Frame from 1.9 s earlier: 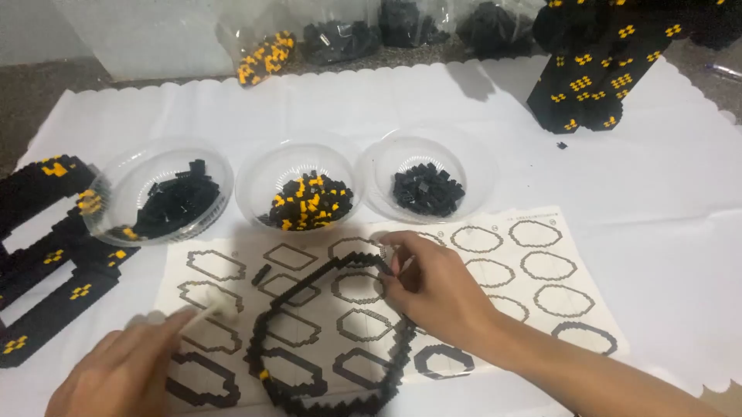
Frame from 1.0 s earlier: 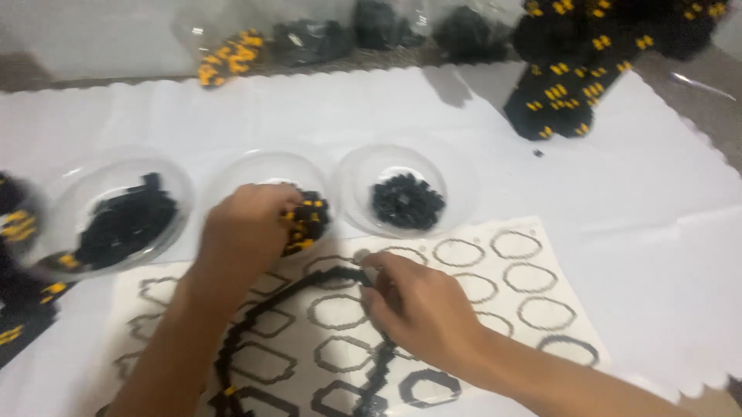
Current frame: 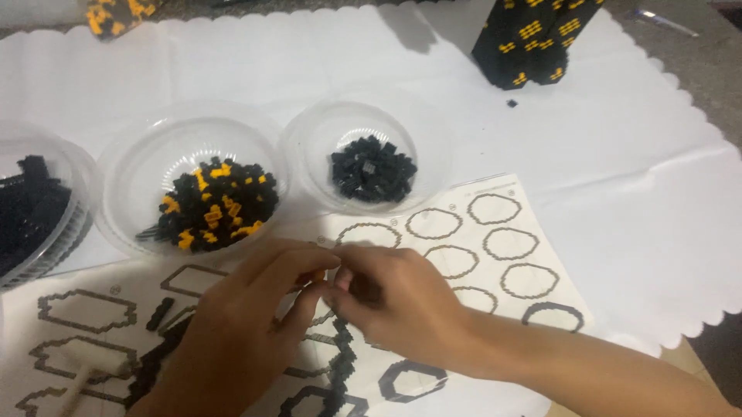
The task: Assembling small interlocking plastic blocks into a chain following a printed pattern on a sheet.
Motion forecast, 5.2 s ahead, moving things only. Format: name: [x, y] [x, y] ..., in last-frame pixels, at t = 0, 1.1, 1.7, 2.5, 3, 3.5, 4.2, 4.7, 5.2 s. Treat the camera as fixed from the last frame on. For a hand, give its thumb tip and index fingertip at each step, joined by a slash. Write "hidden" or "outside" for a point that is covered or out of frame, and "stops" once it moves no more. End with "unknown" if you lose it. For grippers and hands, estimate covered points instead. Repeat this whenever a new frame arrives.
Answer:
black block ring: [249, 353] [223, 390] [247, 379] [332, 371] stops
tiny yellow block: hidden hidden [316, 267] [308, 273] [303, 278] stops
left hand: [316, 287]/[335, 263] [257, 304]/[305, 278] [281, 289]/[292, 269] [287, 287]/[288, 275] [285, 284]/[290, 279] [285, 283]/[290, 278] [278, 287]/[284, 279] [290, 289]/[285, 280] [282, 294]/[282, 279]
right hand: [328, 288]/[331, 286] [316, 286]/[304, 261] [321, 275]/[312, 273] [315, 280]/[309, 266] [311, 286]/[301, 270] [314, 283]/[301, 267] [319, 287]/[317, 262] [318, 288]/[315, 267] [322, 288]/[318, 260]

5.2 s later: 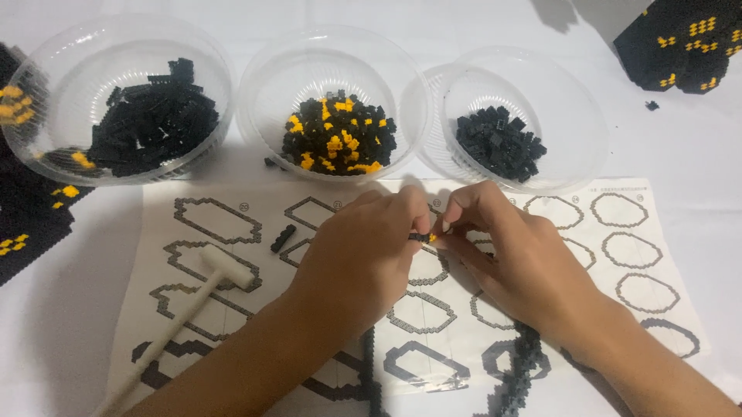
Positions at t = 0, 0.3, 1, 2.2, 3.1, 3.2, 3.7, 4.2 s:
black block ring: [449, 336] [447, 334] [448, 335] [447, 334] [438, 338] [441, 338] [447, 339] [450, 352]
tiny yellow block: [432, 237] [431, 237] [430, 237] [430, 237] [432, 238] [432, 238] [437, 243] [444, 247]
left hand: [401, 246]/[413, 230] [395, 245]/[413, 234] [393, 245]/[412, 233] [388, 242]/[413, 234] [396, 242]/[418, 232] [408, 241]/[415, 233] [246, 319]/[219, 269] [295, 260]/[276, 248]
right hand: [445, 249]/[454, 220] [444, 250]/[456, 220] [443, 250]/[454, 221] [447, 249]/[455, 224] [436, 251]/[439, 222] [443, 255]/[441, 227] [449, 250]/[443, 237] [451, 256]/[451, 229]

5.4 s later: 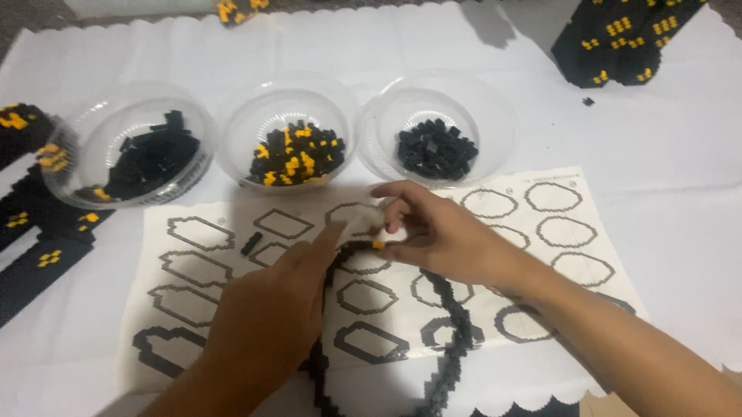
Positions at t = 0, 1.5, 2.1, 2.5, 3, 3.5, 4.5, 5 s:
black block ring: [388, 336] [389, 334] [392, 337] [393, 322] [383, 309] [375, 303] stops
small white mallet: [329, 255] [343, 257] [354, 262] [230, 277] [207, 289] stops
tiny yellow block: [378, 244] [379, 242] [377, 236] [375, 232] [365, 227] [355, 227] stops
small flat black block: hidden hidden hidden hidden hidden hidden [192, 150] [258, 178]
left hand: [315, 277]/[340, 221] [302, 305]/[353, 229] [311, 297]/[367, 235] [186, 333]/[241, 254] [242, 119]/[260, 118] [171, 174]/[169, 146] [185, 164]/[201, 149] [265, 129]/[281, 114]
right hand: [382, 255]/[368, 201] [400, 271]/[368, 212] [400, 273]/[370, 217] [393, 250]/[369, 209] [384, 224]/[375, 206] [381, 221]/[366, 207] [382, 234]/[373, 219] [377, 244]/[368, 215]

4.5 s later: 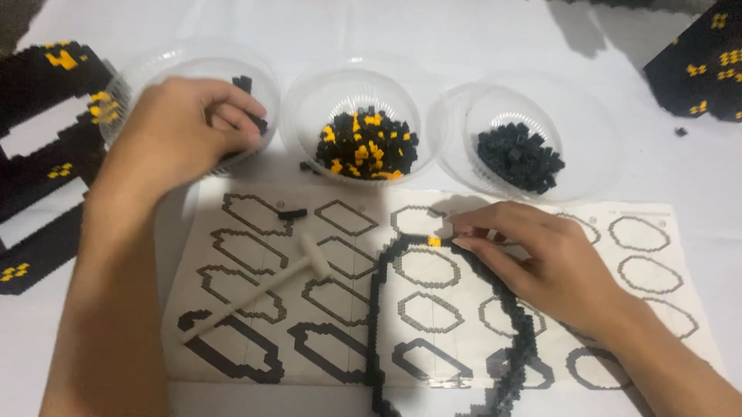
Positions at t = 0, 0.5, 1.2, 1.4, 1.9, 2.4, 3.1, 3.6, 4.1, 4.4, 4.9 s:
small flat black block: [257, 123] [331, 166] [457, 240] [453, 240] [446, 246] [447, 244] [447, 239] [455, 228] [448, 236] [454, 236] [455, 235]
left hand: [248, 137]/[266, 123] [365, 116]/[383, 100] [466, 248]/[459, 235] [448, 243]/[453, 232] [421, 244]/[444, 237] [422, 245]/[444, 233] [431, 242]/[445, 229] [415, 236]/[443, 210] [432, 236]/[449, 216] [438, 231]/[449, 216] [439, 242]/[455, 220]
right hand: [464, 251]/[454, 232] [458, 261]/[450, 226] [462, 255]/[460, 240] [458, 256]/[456, 244] [450, 260]/[453, 253] [449, 256]/[446, 245] [452, 253]/[446, 236] [464, 240]/[460, 222] [461, 242]/[450, 238] [458, 245]/[449, 230] [470, 238]/[458, 225]

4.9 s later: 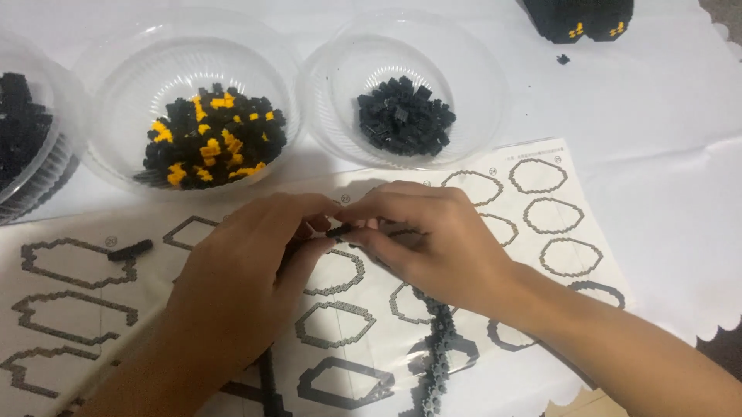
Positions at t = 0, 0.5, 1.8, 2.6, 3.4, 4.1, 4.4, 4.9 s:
small flat black block: [339, 231] [334, 233] [327, 236] [328, 239] [329, 241] [331, 241] [329, 241] [325, 239]
left hand: [324, 241]/[334, 212] [319, 242]/[328, 206] [297, 226]/[316, 209] [315, 245]/[319, 206] [291, 246]/[324, 206] [311, 235]/[320, 194] [307, 235]/[319, 193] [305, 246]/[308, 183]
right hand: [356, 230]/[338, 218] [349, 235]/[333, 212] [340, 241]/[327, 224] [337, 248]/[322, 225] [339, 251]/[325, 223] [343, 255]/[329, 226] [344, 252]/[328, 234] [344, 252]/[322, 220]

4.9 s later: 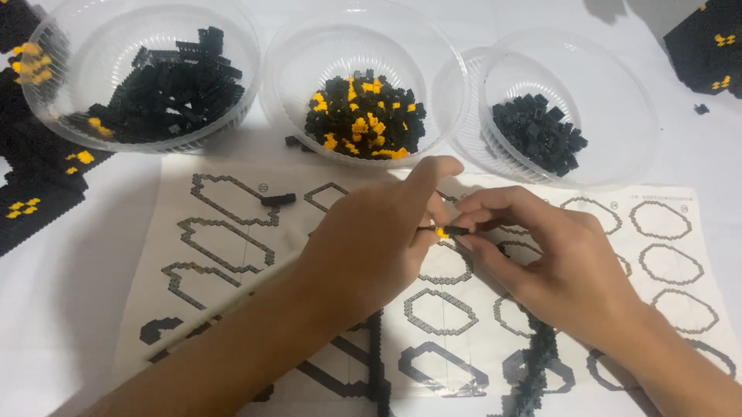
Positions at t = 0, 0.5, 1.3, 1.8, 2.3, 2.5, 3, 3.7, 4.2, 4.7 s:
left hand: [426, 234]/[451, 175] [427, 238]/[449, 181] [425, 239]/[451, 184] [422, 232]/[453, 187] [422, 230]/[453, 184] [422, 229]/[454, 185] stops
right hand: [470, 247]/[459, 213] [471, 246]/[462, 214] [472, 250]/[466, 216] [474, 247]/[466, 217] [474, 249]/[467, 220] [475, 251]/[468, 225] [480, 249]/[470, 220] [479, 255]/[475, 226] [477, 253]/[473, 226] [475, 254]/[468, 224]

